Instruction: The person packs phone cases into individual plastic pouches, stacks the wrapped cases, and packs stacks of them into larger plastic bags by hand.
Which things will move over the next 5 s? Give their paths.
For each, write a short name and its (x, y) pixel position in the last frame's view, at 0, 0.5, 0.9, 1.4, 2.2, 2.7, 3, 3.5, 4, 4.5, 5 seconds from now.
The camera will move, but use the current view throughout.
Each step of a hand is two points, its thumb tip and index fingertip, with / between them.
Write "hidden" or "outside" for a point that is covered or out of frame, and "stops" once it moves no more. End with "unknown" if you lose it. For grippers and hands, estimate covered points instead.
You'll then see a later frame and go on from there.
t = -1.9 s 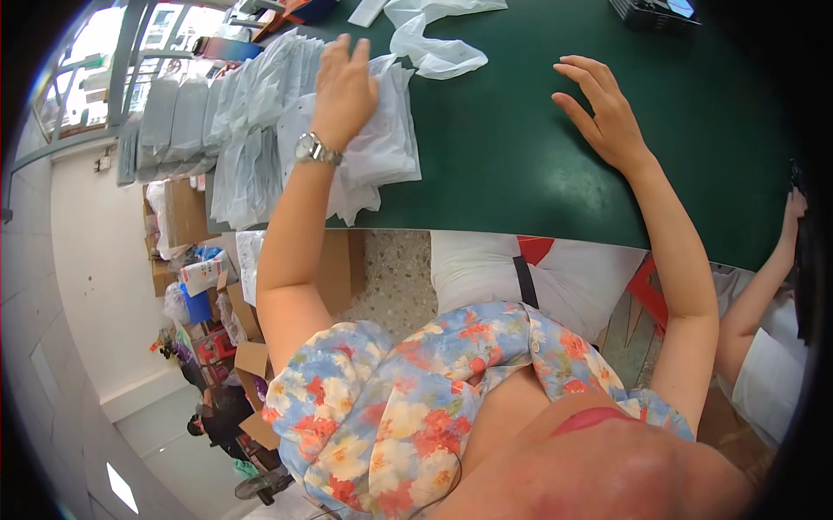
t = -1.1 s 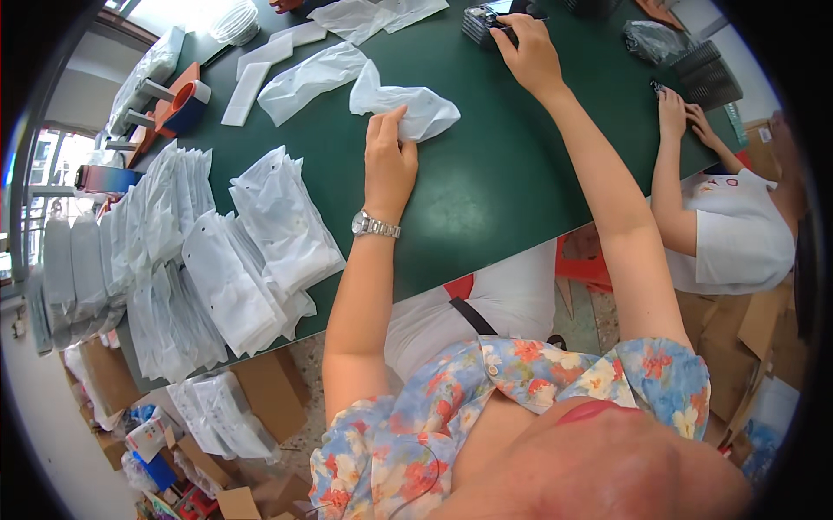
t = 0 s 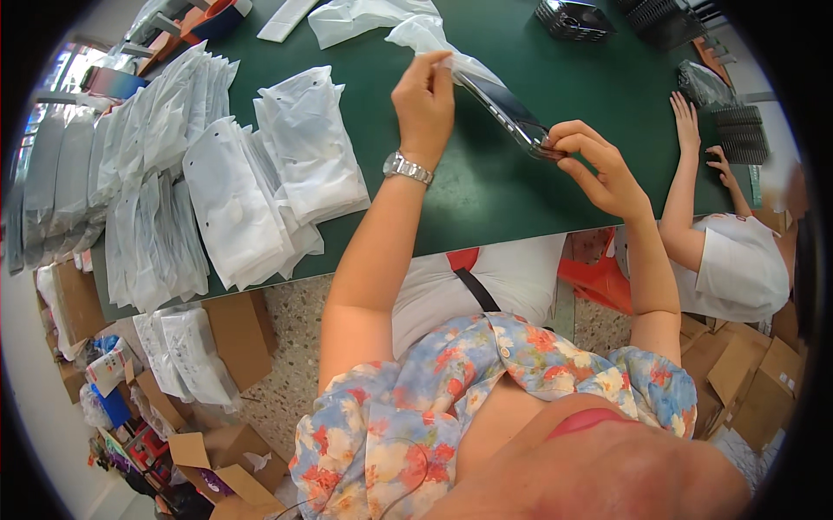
translucent white plastic pouch: (440, 49) (421, 41) (478, 49) (476, 48) (462, 68) (501, 42) (453, 60) (349, 83) (296, 143) stops
translucent white plastic pouch: (358, 17) (358, 17) (358, 17) (358, 17) (358, 17) (358, 17) (358, 17) (358, 17) (358, 17) (366, 10) (463, 38)
dark glossy phone case: (508, 114) (477, 85) (492, 76) hidden hidden hidden hidden hidden hidden hidden hidden
white foam sheet: (286, 18) (286, 18) (286, 18) (286, 18) (309, 9) (411, 23) (445, 63) hidden hidden hidden hidden
left hand: (448, 66)/(448, 58) (448, 75)/(409, 27) (473, 105)/(468, 45) (476, 108)/(478, 50) (307, 25)/(287, 11) (379, 5)/outside (417, 18)/(436, 19) (315, 50)/(304, 24) (298, 91)/(267, 53) (326, 47)/(322, 32) (464, 96)/(459, 58)
right hand: (563, 168)/(559, 161) (517, 122)/(513, 116) (520, 101)/(520, 92) (486, 96)/(503, 65) (493, 113)/(496, 100) (513, 78)/(518, 69) (479, 108)/(483, 102) (463, 135)/(458, 92) (463, 119)/(457, 83) (469, 89)/(467, 74) (550, 36)/(562, 19)

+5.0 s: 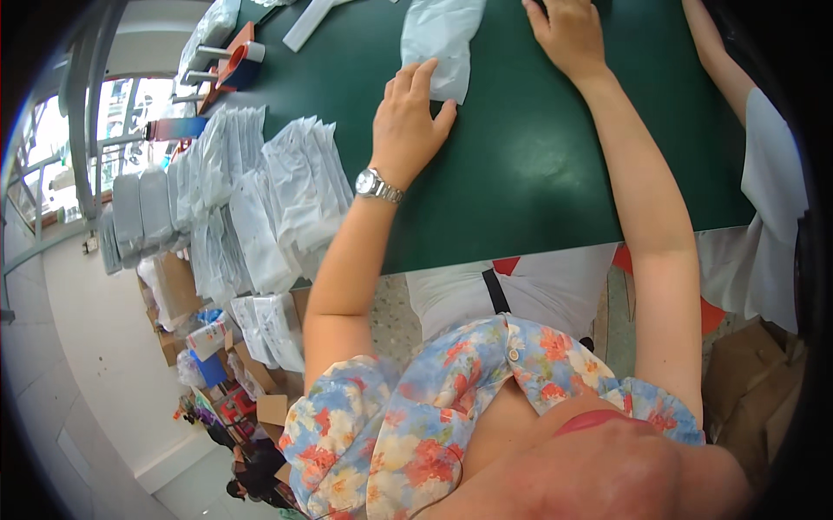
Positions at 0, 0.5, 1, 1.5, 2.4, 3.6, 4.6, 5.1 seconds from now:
translucent white plastic pouch: (440, 39) (446, 53) (451, 59) (445, 63) (419, 49) (425, 43) (298, 179) (302, 185)
dark glossy phone case: hidden outside (444, 163) (465, 139) (455, 73) hidden hidden hidden
left hand: (451, 103)/(433, 66) (436, 91)/(432, 88) (431, 84)/(424, 76) (425, 80)/(418, 75) (420, 86)/(386, 50) (318, 39)/(309, 36) (273, 153)/(277, 139) (358, 20)/(348, 3)
right hand: (532, 7)/outside outside (504, 220)/(504, 206) (521, 205)/(522, 193) (475, 81)/(471, 63) (461, 72)/(461, 59) (429, 119)/(413, 81) (423, 95)/(428, 75)

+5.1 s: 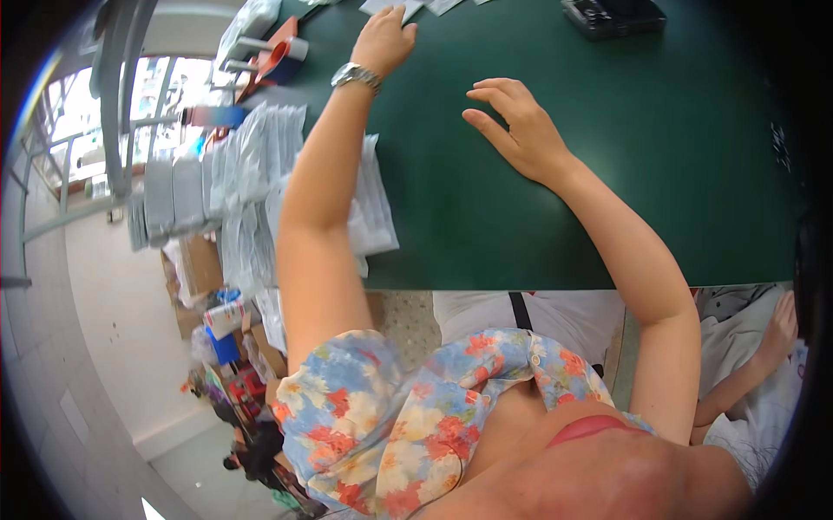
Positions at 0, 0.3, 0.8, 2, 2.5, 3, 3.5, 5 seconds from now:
translucent white plastic pouch: (440, 5) outside (518, 130) (483, 112) (489, 104) (485, 106) (500, 116) (522, 94)
dark glossy phone case: (614, 12) (614, 12) (614, 12) (614, 12) (600, 17) (584, 196) (561, 231) hidden
white foam sheet: (388, 6) (388, 6) (388, 6) (388, 6) (388, 6) (388, 6) (388, 6) (410, 20)
left hand: (411, 27)/(401, 8) (460, 15)/(444, 3) (480, 130)/(491, 130) (527, 163)/(517, 149) (527, 156)/(523, 153) (540, 143)/(537, 138) (550, 145)/(551, 140) (434, 19)/(401, 15)
right hand: (471, 118)/(478, 96) (504, 73)/(515, 57) (587, 29)/(593, 18) (582, 48)/(586, 38) (619, 20)/(626, 22) (602, 274)/(604, 267) (575, 306)/(582, 302) (553, 141)/(558, 134)

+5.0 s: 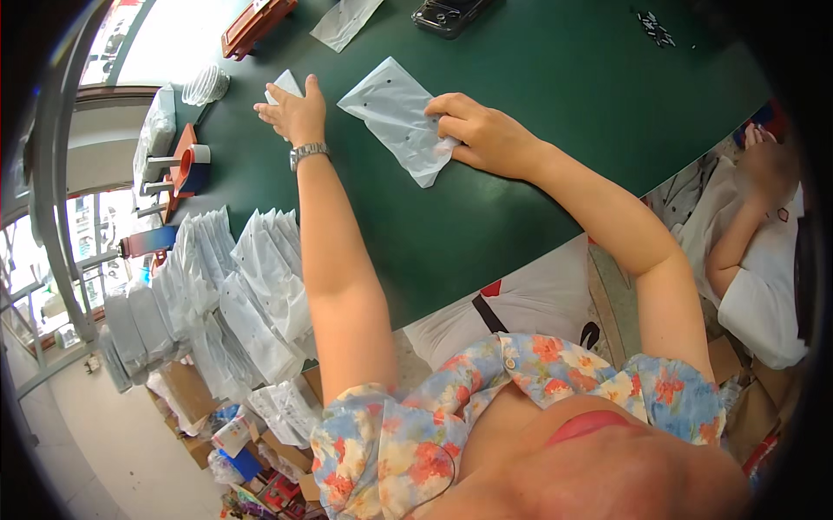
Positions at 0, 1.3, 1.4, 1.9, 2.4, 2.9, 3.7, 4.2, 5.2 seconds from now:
translucent white plastic pouch: (401, 117) (254, 267) (269, 269) (277, 278) stops
translucent white plastic pouch: (346, 19) (346, 19) (346, 19) (346, 19) (343, 5) (396, 112) (391, 119) (400, 126) (401, 131)
dark glossy phone case: (449, 12) (449, 12) (449, 12) (449, 12) outside (450, 38) (525, 124) (529, 171) (541, 180)
left hand: (304, 82)/(274, 89) (238, 260)/(215, 239) (246, 268)/(225, 251) (352, 84)/(317, 61) (349, 33)/(342, 27) (395, 149)/(401, 148) (465, 129)/(440, 119) (482, 138)/(469, 134) (469, 151)/(465, 147)
right hand: (448, 146)/(450, 137) (431, 191)/(411, 162) (434, 184)/(416, 155) (427, 43)/(424, 18) (443, 32)/(438, 20) (491, 23)/(487, 4) (567, 165)/(560, 151) (578, 218)/(562, 206) (584, 234)/(573, 222)

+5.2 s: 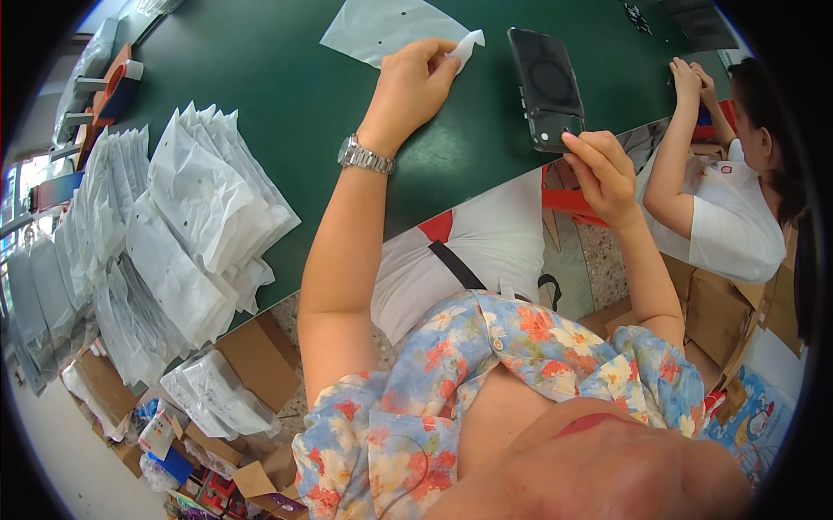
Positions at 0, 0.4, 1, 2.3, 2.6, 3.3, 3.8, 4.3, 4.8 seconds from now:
translucent white plastic pouch: (394, 29) (430, 69) (416, 52) (440, 37) (439, 25) outside outside outside outside
dark glossy phone case: (547, 88) (560, 88) (570, 114) (521, 140) (498, 110) hidden hidden hidden hidden
left hand: (460, 62)/(452, 60) (369, 34)/(364, 39) (493, 72)/(484, 65) (501, 82)/(496, 79) (493, 75)/(490, 70) (514, 192)/(493, 198) (256, 248)/(253, 246) (254, 229)/(252, 228) (255, 221)/(250, 224)
right hand: (568, 156)/(567, 136) (580, 161)/(585, 142) (585, 178)/(585, 161) (559, 195)/(546, 182) (523, 137)/(514, 123) (496, 15)/(480, 2) (541, 10)/outside (581, 0)/outside (580, 6)/outside

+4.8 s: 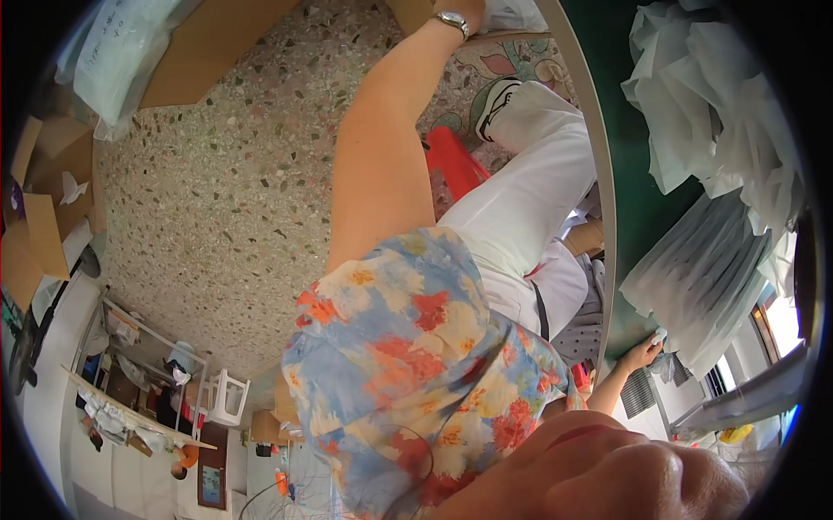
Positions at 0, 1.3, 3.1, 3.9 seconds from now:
translucent white plastic pouch: (659, 337) (639, 308) (687, 296) (701, 293)
white foam sheet: hidden (638, 304) (673, 306) (686, 303)
crumpled white tissue: hidden (625, 296) (634, 326) (652, 323)
left hand: (493, 13)/outside (622, 307)/(633, 294) (629, 311)/(639, 320) (646, 305)/(650, 314)
right hand: (655, 335)/(658, 333) (613, 321)/(624, 325) (713, 304)/(715, 282) (728, 304)/(735, 279)

